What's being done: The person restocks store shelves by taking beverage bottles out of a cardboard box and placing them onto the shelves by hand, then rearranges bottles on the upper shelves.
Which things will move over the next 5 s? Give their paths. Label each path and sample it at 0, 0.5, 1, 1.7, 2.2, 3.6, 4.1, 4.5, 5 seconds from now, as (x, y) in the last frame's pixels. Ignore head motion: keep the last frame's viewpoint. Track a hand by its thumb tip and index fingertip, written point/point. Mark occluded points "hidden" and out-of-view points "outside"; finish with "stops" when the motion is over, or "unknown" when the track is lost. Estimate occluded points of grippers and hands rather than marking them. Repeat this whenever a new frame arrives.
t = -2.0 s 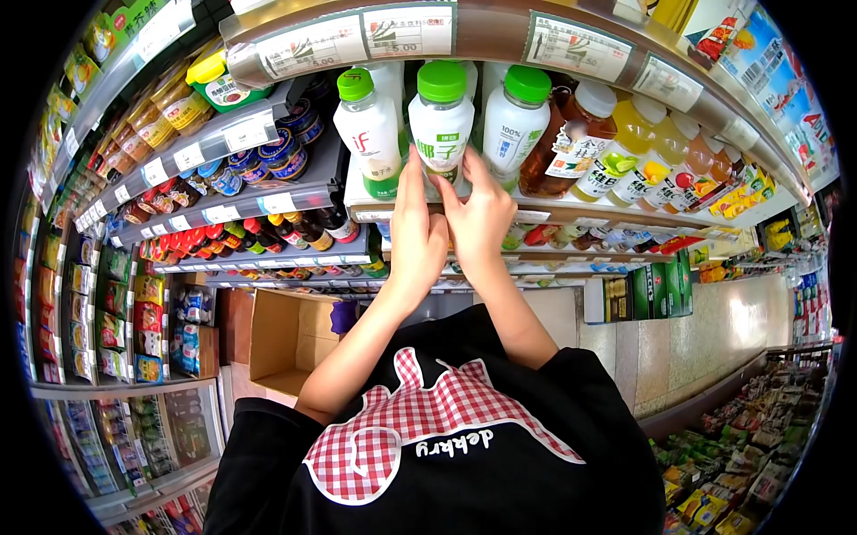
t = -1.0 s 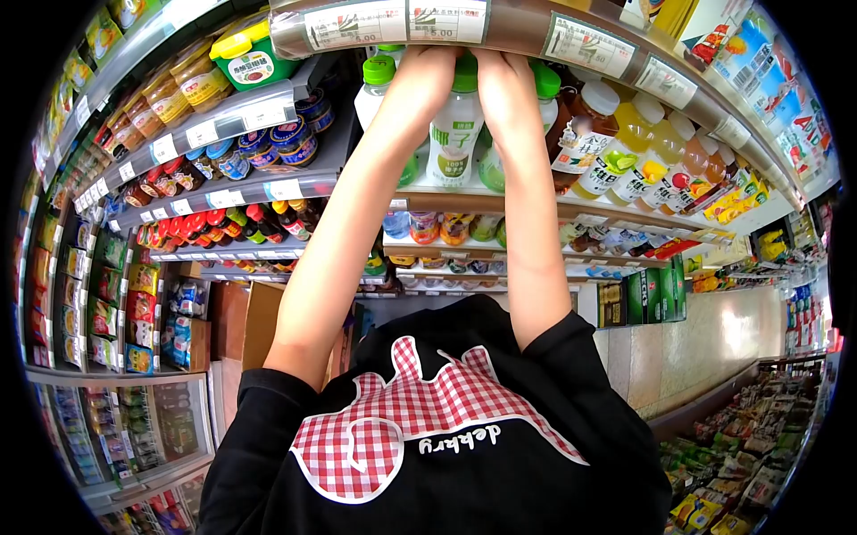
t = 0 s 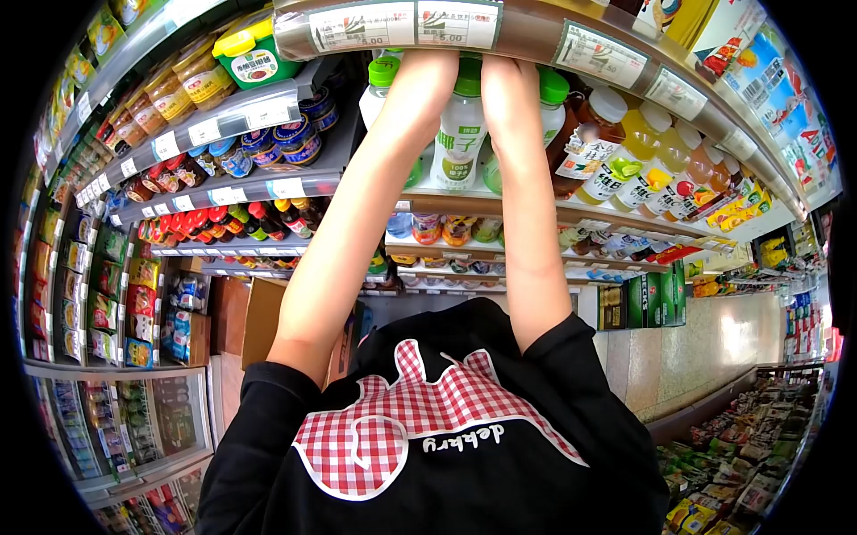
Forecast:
left hand: (438, 33)/(435, 31) (444, 36)/(437, 30) (438, 110)/(444, 100) (424, 128)/(437, 126) (426, 129)/(440, 127) (390, 242)/(368, 282) unknown
right hand: (476, 27)/(470, 25) (475, 27)/(465, 27) (502, 101)/(488, 73) (495, 129)/(465, 126) (492, 131)/(459, 131) (520, 254)/(510, 281) (467, 290)/(456, 325) (442, 342)/(422, 366) (442, 382)/(418, 399)

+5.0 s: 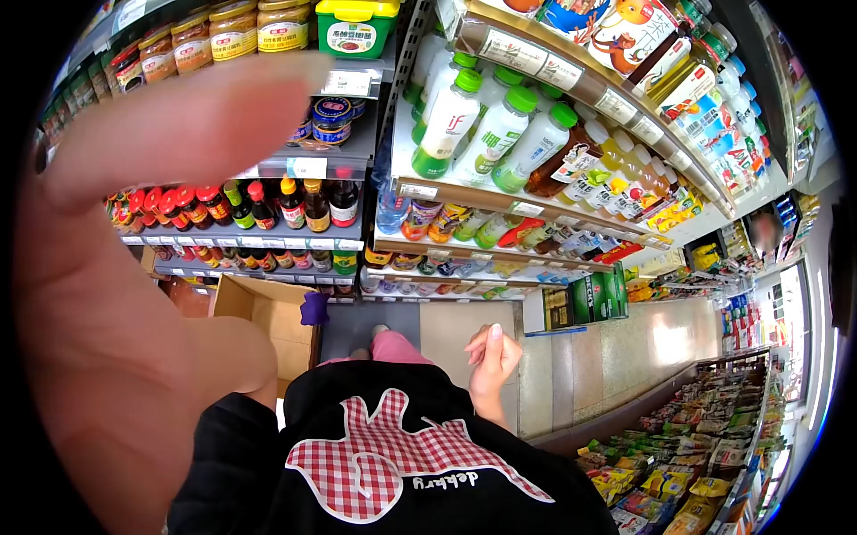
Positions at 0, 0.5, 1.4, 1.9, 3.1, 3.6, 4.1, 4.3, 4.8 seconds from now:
right hand: (499, 324)/(467, 351) (464, 312)/(438, 341) (432, 303)/(415, 334) (430, 297)/(412, 329) (444, 289)/(424, 320) (442, 291)/(423, 322) (446, 296)/(426, 326) (447, 299)/(425, 330) (432, 321)/(432, 329)

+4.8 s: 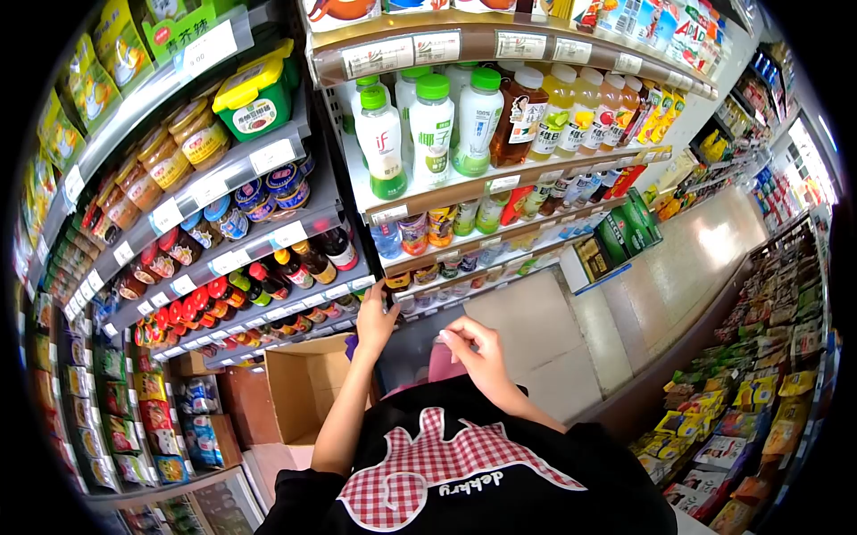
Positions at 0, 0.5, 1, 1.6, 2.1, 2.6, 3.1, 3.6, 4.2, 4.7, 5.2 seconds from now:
pale yellow lemon vitamin C drink bottle: (581, 112) (581, 112) (581, 112) (581, 112) (581, 112) (581, 112) (584, 110) (601, 115) (609, 143) stops
pale yellow lemon vitamin C drink bottle: hidden hidden hidden hidden hidden hidden hidden (610, 76) (575, 99) (583, 95) (599, 99)
left hand: (397, 306)/(383, 281) (394, 250)/(372, 233) (440, 303)/(426, 279) (528, 174)/(513, 153) (583, 146)/(577, 118) (602, 107)/(595, 80) (598, 87)/(576, 69) (619, 104)/(604, 87) (620, 153)/(623, 133) stops
right hand: (440, 333)/(444, 339) (475, 348)/(469, 353) (487, 307)/(485, 308) (570, 196)/(570, 187) (616, 147)/(616, 141) (645, 124)/(649, 116) (610, 83)/(613, 79) (625, 93)/(633, 81) (556, 68)/(554, 62) (550, 49)/(547, 42) (558, 52)/(554, 45)

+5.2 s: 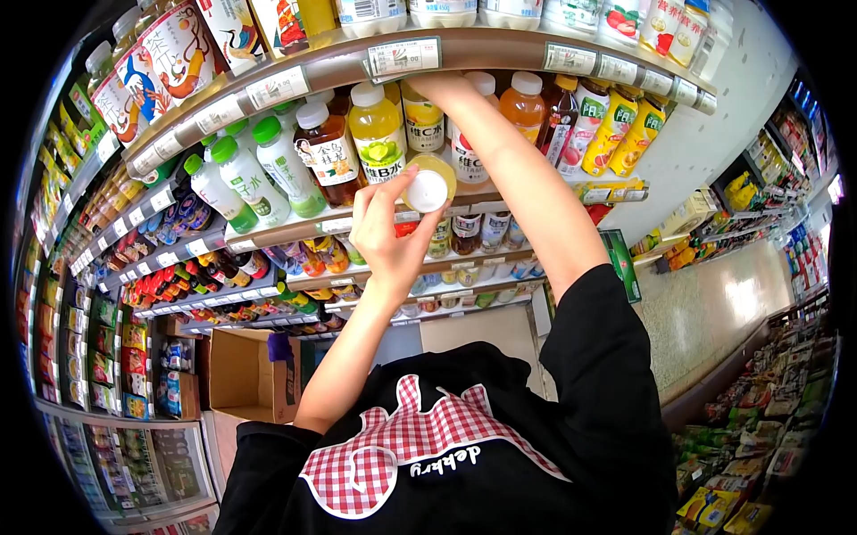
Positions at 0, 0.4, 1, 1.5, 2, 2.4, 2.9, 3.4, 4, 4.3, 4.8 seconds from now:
pale yellow lemon vitamin C drink bottle: (428, 182) (428, 181) (430, 179) (430, 174) (429, 144) (431, 137) (434, 134) (427, 136) stops
left hand: (436, 202)/(411, 173) (434, 198)/(413, 169) (441, 198)/(415, 168) (437, 187)/(416, 159) (443, 136)/(414, 109) (442, 106)/(415, 86) (435, 99)/(415, 92) (447, 181)/(439, 127) (467, 270)/(476, 245) (462, 279)/(465, 258) (422, 282)/(419, 256)
right hand: (405, 63)/(409, 53) (409, 57)/(412, 46) (435, 32)/(436, 22) (445, 33)/(447, 22) (470, 48)/(471, 34) (478, 139)/(476, 121) (444, 194)/(448, 171) (460, 216)/(465, 190) (590, 187)/(603, 178) (553, 212)/(545, 210) (450, 234)/(450, 247)

